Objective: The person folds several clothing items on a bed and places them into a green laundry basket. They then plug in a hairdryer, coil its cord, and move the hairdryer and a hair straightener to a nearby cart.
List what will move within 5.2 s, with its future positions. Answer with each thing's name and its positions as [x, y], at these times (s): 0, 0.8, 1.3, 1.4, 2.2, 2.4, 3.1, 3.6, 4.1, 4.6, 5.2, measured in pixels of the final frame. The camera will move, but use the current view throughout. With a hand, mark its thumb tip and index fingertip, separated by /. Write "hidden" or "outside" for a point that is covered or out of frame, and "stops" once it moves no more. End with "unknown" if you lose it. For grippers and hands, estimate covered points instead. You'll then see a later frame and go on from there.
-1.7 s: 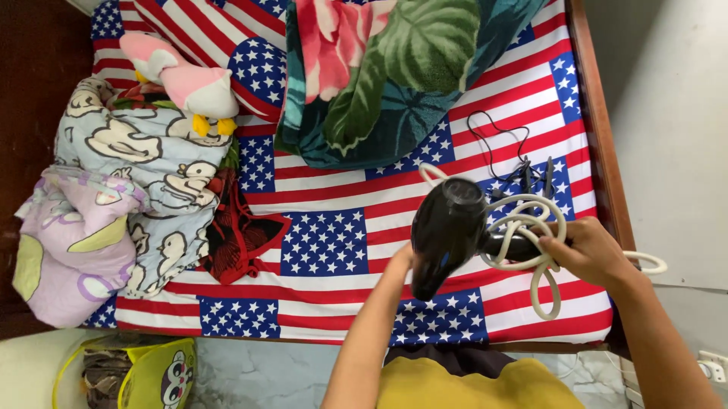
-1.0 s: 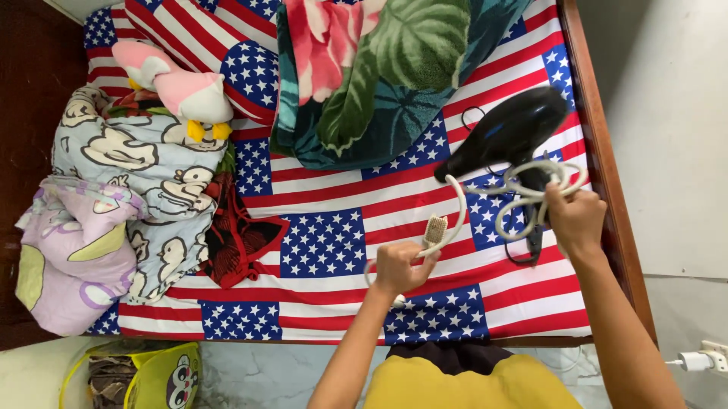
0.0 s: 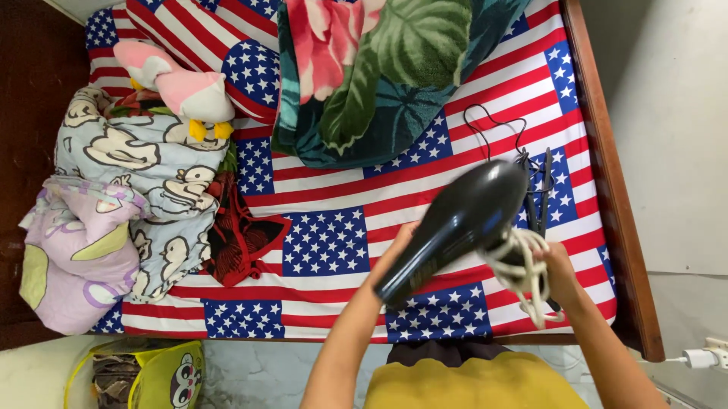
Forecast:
black hair dryer with white cord: [469, 222] [436, 264] [467, 214] [480, 183] [368, 218] [370, 224] [358, 211] stops
black hair straightener: [538, 199] [538, 199] [538, 199] [538, 199] [538, 199] [538, 199] [501, 214] [463, 228] [462, 240] [440, 253] [485, 192]
left hand: [431, 228]/[440, 228] [462, 245]/[455, 230] [437, 232]/[446, 234] [443, 239]/[450, 241] [390, 238]/[385, 236] [383, 242]/[379, 242] [389, 230]/[375, 223] [421, 240]/[433, 243] [406, 217]/[395, 221] [391, 191]/[393, 204] [454, 251]/[448, 228]
right hand: [537, 251]/[517, 257] [488, 272]/[503, 267] [532, 249]/[509, 263] [525, 235]/[506, 243] [416, 255]/[425, 246] [479, 251]/[490, 250] [488, 243]/[502, 245] [458, 270]/[475, 267] [468, 280]/[486, 270] [464, 282]/[478, 268] [482, 230]/[485, 221]

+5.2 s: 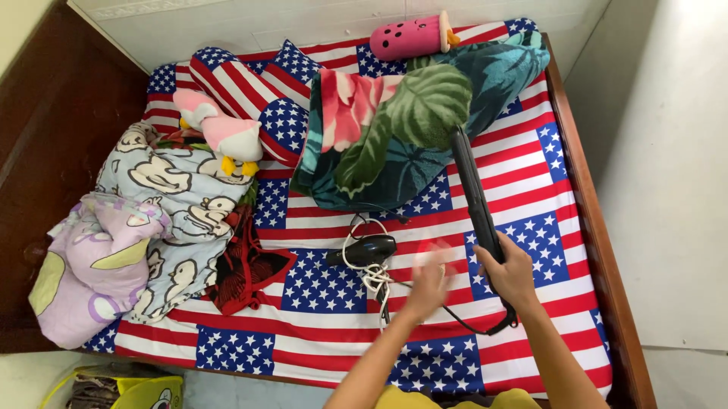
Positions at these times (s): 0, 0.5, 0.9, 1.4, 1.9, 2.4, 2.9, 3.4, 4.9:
black hair straightener: [478, 210] [446, 261] [460, 211] [449, 209] [451, 263] [464, 244] [460, 283] [478, 257] [454, 298]
left hand: [452, 275]/[447, 254] [418, 209]/[401, 224] [416, 221]/[418, 220] [429, 245]/[417, 248] [410, 232]/[410, 237] [443, 261]/[439, 255] [428, 244]/[422, 251] [452, 258]/[440, 248] [428, 277]/[410, 273]
right hand: [476, 247]/[479, 243] [465, 288]/[468, 282] [481, 264]/[482, 249] [469, 242]/[481, 199] [484, 307]/[473, 271] [477, 261]/[476, 235] [511, 309]/[492, 278] [493, 272]/[489, 246] [499, 322]/[482, 291]

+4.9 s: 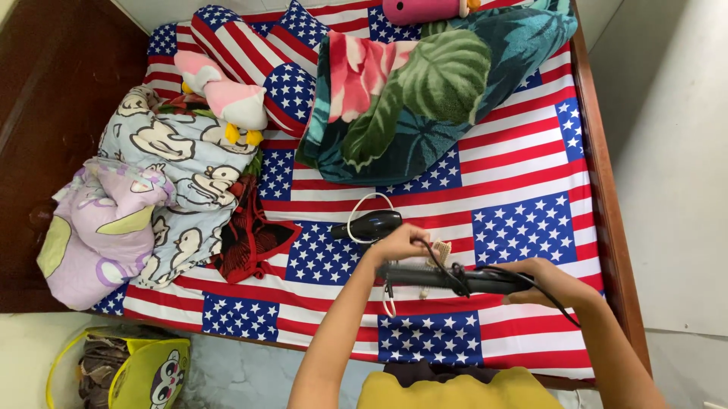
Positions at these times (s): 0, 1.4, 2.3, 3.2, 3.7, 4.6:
black hair straightener: [461, 279] [468, 198] [472, 285] [484, 207] [471, 219] [480, 261]
left hand: [435, 257]/[416, 252] [466, 249]/[466, 244] [448, 262]/[448, 253] [444, 262]/[434, 261] [479, 251]/[469, 209] [418, 240]/[419, 242]
right hand: [506, 305]/[490, 272] [471, 249]/[475, 221] [524, 296]/[493, 272] [491, 252]/[489, 216] [483, 263]/[480, 220] [516, 274]/[492, 244]

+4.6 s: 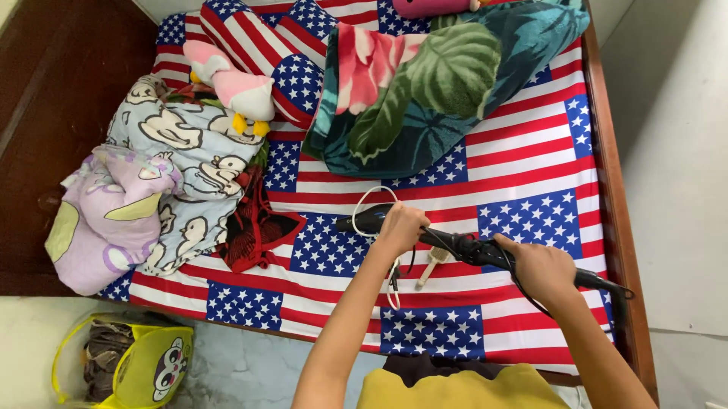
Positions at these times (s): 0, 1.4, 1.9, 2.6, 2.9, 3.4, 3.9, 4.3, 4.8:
black hair dryer with white cord: [369, 222] [369, 222] [369, 222] [369, 222] [369, 222] [369, 222] [374, 214] [379, 219] [389, 230]
black hair straightener: [483, 252] [473, 302] [492, 218] [438, 229] [421, 226] [359, 248] [364, 245] [369, 243] [383, 261]
left hand: [421, 230]/[423, 232] [438, 255]/[445, 251] [454, 260]/[465, 260] [458, 252]/[447, 270] [441, 243]/[438, 236] [377, 256]/[375, 258] [378, 250]/[374, 246] [384, 247]/[384, 249] [397, 269]/[397, 267]
right hand: [519, 266]/[495, 235] [505, 319]/[482, 284] [485, 260]/[498, 232] [457, 279]/[457, 229] [440, 273]/[442, 228] [419, 272]/[415, 270] [386, 238]/[395, 241] [389, 250]/[395, 249] [403, 264]/[405, 267]

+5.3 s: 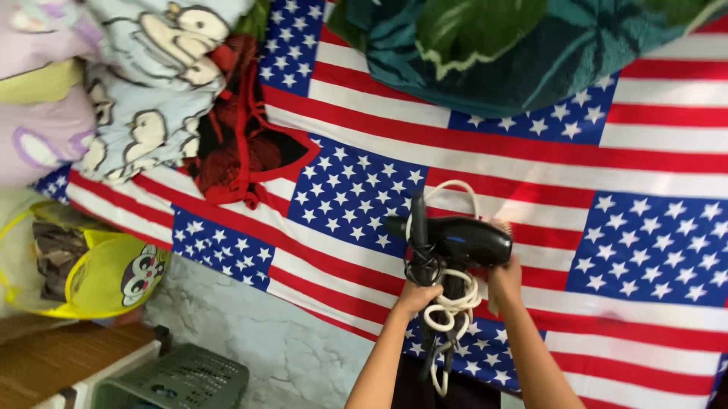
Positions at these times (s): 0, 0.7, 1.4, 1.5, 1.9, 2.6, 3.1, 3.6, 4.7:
black hair dryer with white cord: [457, 243] outside outside outside outside outside outside outside outside
black hair straightener: [423, 267] outside outside outside outside outside outside outside outside
cream hairbrush: [500, 252] [318, 367] outside outside outside outside outside outside hidden
left hand: [440, 290]/[438, 283] outside outside outside outside outside outside outside outside
right hand: [492, 259]/[491, 256] [308, 386]/[317, 386] outside outside outside outside outside outside outside

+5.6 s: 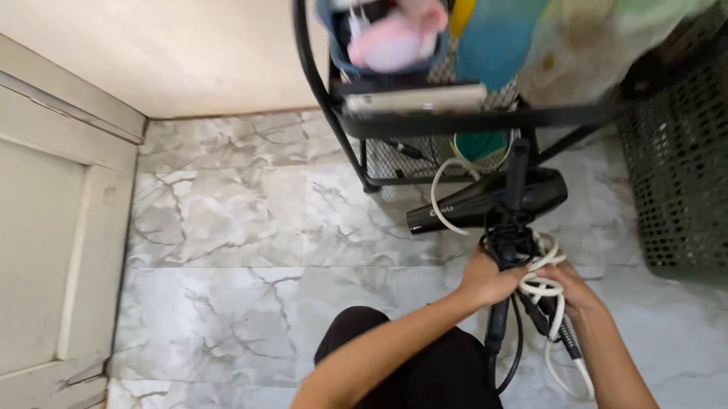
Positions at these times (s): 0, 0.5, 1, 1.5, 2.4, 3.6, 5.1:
black hair dryer with white cord: [498, 202] [476, 179] [384, 129] [318, 107] [376, 49] stops
black hair straightener: [508, 241] [481, 228] [416, 150] [336, 143] [367, 96] stops
green and yellow sponge: [481, 144] [481, 144] [481, 144] [481, 144] [481, 144] [502, 9] hidden
coiled white cable: [482, 153] [482, 153] [482, 153] [482, 153] [510, 6] [461, 2] [476, 35]
left hand: [524, 268]/[516, 244] [486, 265]/[500, 266] [440, 163]/[428, 156] [354, 151]/[347, 146] [369, 114]/[342, 124] [481, 22]/[477, 23] [462, 62]/[467, 48]
right hand: [536, 271]/[527, 263] [506, 269]/[513, 241] [441, 145]/[411, 135] [365, 135]/[354, 119] [514, 20]/[526, 21] [505, 30]/[513, 13] outside

